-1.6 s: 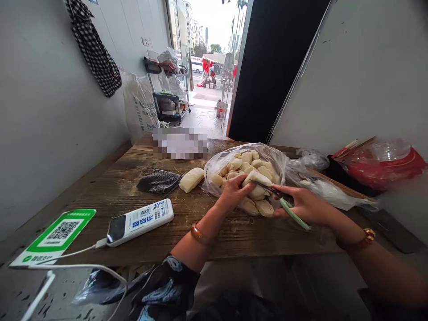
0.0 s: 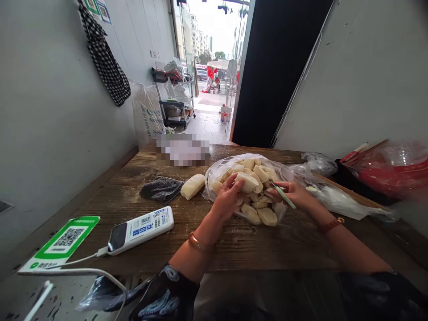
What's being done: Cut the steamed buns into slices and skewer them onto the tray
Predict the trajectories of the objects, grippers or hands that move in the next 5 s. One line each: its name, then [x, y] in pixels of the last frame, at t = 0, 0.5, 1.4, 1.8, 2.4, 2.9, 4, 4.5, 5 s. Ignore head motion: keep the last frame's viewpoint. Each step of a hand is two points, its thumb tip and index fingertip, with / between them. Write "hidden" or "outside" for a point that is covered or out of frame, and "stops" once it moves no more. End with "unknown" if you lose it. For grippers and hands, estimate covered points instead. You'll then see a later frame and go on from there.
green-handled scissors: [278, 189] [291, 207] [287, 211] [290, 211] [289, 212] [285, 210] [281, 209] [283, 209] [275, 201]
partly sliced steamed bun: [246, 183] [249, 181] [252, 182] [251, 184] [252, 184] [253, 186] [254, 188] [255, 189] [252, 187]
left hand: [243, 179]/[244, 174] [248, 184]/[246, 174] [253, 188]/[250, 181] [252, 188]/[250, 182] [252, 187]/[252, 183] [255, 189]/[254, 187] [256, 189]/[256, 187] [254, 188]/[253, 185] [252, 186]/[250, 184]
right hand: [267, 192]/[267, 187] [282, 216]/[278, 192] [278, 222]/[272, 194] [281, 218]/[278, 202] [279, 225]/[273, 197] [274, 219]/[270, 194] [272, 218]/[267, 196] [273, 219]/[268, 197] [265, 206]/[261, 194]

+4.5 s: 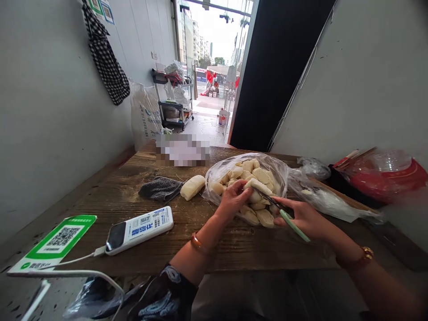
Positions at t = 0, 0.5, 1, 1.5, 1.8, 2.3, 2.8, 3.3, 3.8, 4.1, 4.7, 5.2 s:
green-handled scissors: [281, 210] [273, 203] [277, 193] [287, 213] [284, 214] stops
partly sliced steamed bun: [255, 190] [252, 188] [247, 181] [249, 180] [251, 181] [252, 182] stops
left hand: [254, 189]/[253, 187] [252, 187]/[250, 185] [245, 181]/[246, 176] [247, 184]/[245, 177] [251, 187]/[247, 178] [252, 188]/[246, 181] [252, 187]/[246, 182] [249, 184]/[249, 186] [251, 186]/[250, 187] [253, 188]/[252, 189] stops
right hand: [272, 219]/[267, 198] [265, 207]/[260, 196] [269, 198]/[268, 189] [278, 223]/[273, 197] [275, 225]/[270, 197] [273, 227]/[267, 198] [272, 223]/[267, 202] [272, 219]/[268, 206] [270, 225]/[267, 203] [269, 224]/[264, 202] [269, 218]/[266, 206] [272, 225]/[266, 207]

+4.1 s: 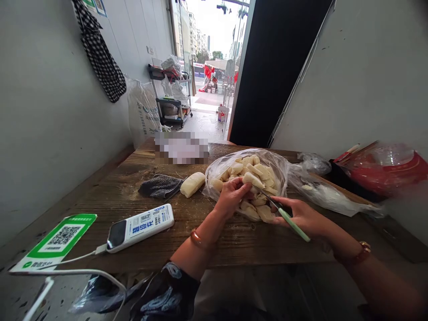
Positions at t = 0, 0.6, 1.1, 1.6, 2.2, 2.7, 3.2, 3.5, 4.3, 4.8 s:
green-handled scissors: [280, 210] [281, 209] [283, 211] [279, 209] [277, 208] [272, 202] [273, 186] [266, 174] [293, 213] [300, 224]
partly sliced steamed bun: [253, 182] [251, 181] [253, 181] [253, 185] [253, 185] [251, 183] [238, 179] [235, 176] hidden hidden
left hand: [253, 184]/[252, 185] [252, 183]/[252, 184] [253, 184]/[252, 187] [256, 187]/[253, 191] [255, 185]/[248, 183] [249, 186]/[246, 183] [241, 177]/[235, 174] [237, 174]/[232, 169] [236, 167]/[235, 160] [203, 178]/[198, 172]
right hand: [269, 220]/[265, 198] [270, 214]/[266, 202] [272, 220]/[266, 202] [268, 216]/[263, 202] [268, 219]/[263, 201] [261, 208]/[265, 214] [260, 186]/[261, 189] [257, 178]/[262, 174] [285, 212]/[277, 202] [293, 222]/[285, 215]

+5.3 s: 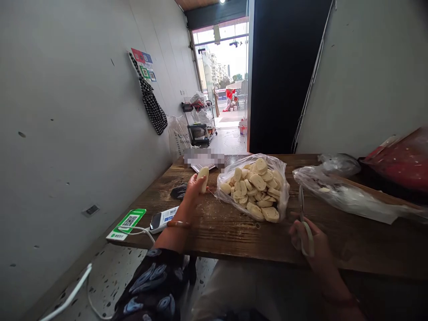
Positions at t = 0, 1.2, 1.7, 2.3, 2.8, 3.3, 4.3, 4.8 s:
green-handled scissors: [304, 223] [301, 224] [290, 221] [274, 210] [273, 209] [280, 212] [273, 208] [269, 193]
large white steamed bun: hidden [236, 189] [236, 192] [236, 193] [237, 194] [242, 196] [243, 198] [234, 190]
right hand: [294, 220]/[292, 216] [289, 222]/[290, 216] [279, 224]/[282, 208] [266, 222]/[263, 197] [265, 217]/[262, 200] [274, 217]/[270, 203] [265, 214]/[262, 201] [257, 197]/[263, 201]

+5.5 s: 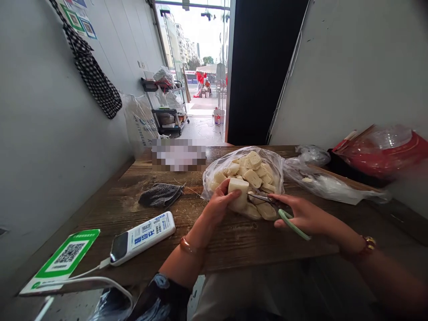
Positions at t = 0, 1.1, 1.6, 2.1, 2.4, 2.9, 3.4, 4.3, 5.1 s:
green-handled scissors: [280, 210] [277, 209] [276, 207] [278, 206] [276, 207] [274, 208] [273, 208] [270, 207] [276, 201]
left hand: [241, 191]/[239, 182] [248, 197]/[245, 190] [246, 195]/[244, 188] [242, 191]/[245, 187] [243, 192]/[244, 186] [244, 193]/[245, 188] [246, 194]/[246, 190] [248, 193]/[247, 193] [240, 187]/[241, 184]
right hand: [274, 224]/[265, 196] [272, 227]/[262, 193] [269, 216]/[263, 199] [271, 214]/[265, 198] [269, 223]/[263, 193] [267, 225]/[260, 194] [267, 216]/[260, 201] [262, 215]/[257, 201] [267, 206]/[265, 210]

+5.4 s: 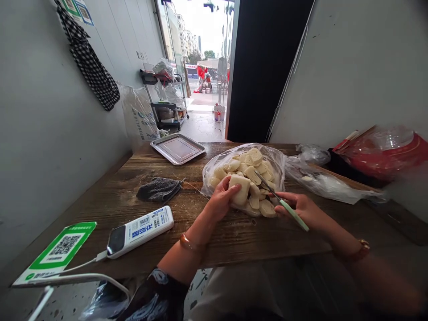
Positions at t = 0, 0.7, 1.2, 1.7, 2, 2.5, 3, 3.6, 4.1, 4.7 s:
green-handled scissors: [281, 201] [280, 206] [280, 206] [279, 207] [277, 207] [281, 208] [277, 206] [277, 205] [279, 206] [273, 204]
left hand: [242, 185]/[240, 179] [242, 185]/[241, 181] [242, 186]/[243, 180] [241, 186]/[242, 180] [240, 187]/[241, 180] [240, 186]/[238, 177] [244, 188]/[239, 176] [245, 189]/[240, 176] [243, 187]/[245, 183] [249, 190]/[248, 188]
right hand: [272, 208]/[268, 196] [273, 217]/[269, 194] [272, 216]/[268, 195] [270, 216]/[267, 195] [269, 216]/[266, 196] [273, 225]/[267, 192] [270, 224]/[263, 193] [270, 213]/[264, 199] [271, 217]/[266, 197] [266, 219]/[260, 193]

